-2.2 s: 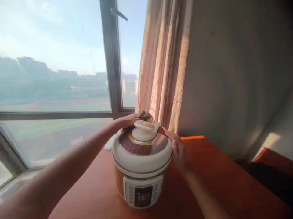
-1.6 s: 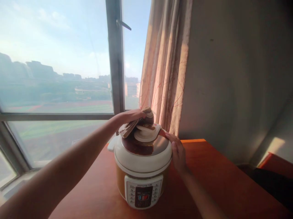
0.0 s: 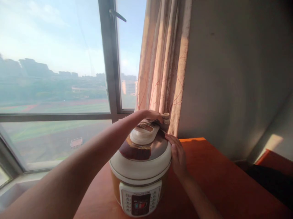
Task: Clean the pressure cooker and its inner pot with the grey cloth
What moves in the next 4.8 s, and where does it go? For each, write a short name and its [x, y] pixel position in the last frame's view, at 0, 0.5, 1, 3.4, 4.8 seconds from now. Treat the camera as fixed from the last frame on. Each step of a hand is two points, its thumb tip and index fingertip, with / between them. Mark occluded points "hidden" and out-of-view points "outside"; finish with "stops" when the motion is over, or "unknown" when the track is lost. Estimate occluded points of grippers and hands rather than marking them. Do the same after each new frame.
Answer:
grey cloth: [160, 120] [136, 119] hidden hidden [164, 153]
left hand: [162, 123]/[160, 124] [142, 120]/[142, 122] unknown
right hand: [174, 145]/[165, 137] [174, 145]/[165, 136] [174, 145]/[165, 137] [173, 144]/[165, 136] [147, 169]/[166, 142]

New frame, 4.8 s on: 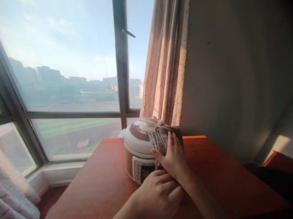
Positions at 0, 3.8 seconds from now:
grey cloth: [166, 139] [177, 150]
left hand: [179, 196]/[181, 197] [123, 135]/[123, 130]
right hand: [153, 150]/[167, 131] [172, 155]/[177, 145]

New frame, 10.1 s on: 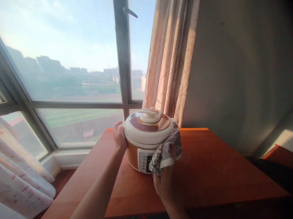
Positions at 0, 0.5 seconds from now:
grey cloth: [166, 152] [160, 135]
right hand: [156, 166]/[167, 152] [153, 154]/[150, 132]

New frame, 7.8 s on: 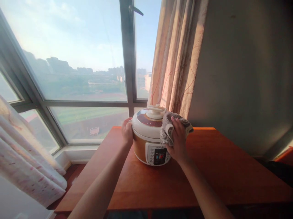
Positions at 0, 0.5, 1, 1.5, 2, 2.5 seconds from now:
grey cloth: [173, 128] [169, 149] [166, 139] [163, 126] [161, 167] [163, 170]
right hand: [165, 140]/[166, 125] [161, 169]/[154, 159] unknown

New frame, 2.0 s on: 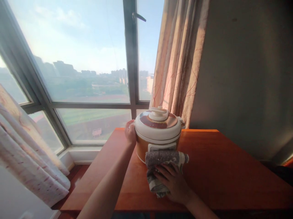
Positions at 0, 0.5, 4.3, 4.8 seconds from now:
grey cloth: [164, 168] [166, 172] [136, 127] [162, 148]
left hand: [133, 125]/[134, 122] [133, 125]/[135, 122] [146, 130]/[136, 121] [168, 170]/[174, 151]
right hand: [165, 189]/[153, 173] [170, 189]/[158, 174] [156, 111]/[155, 106] [156, 110]/[155, 106]

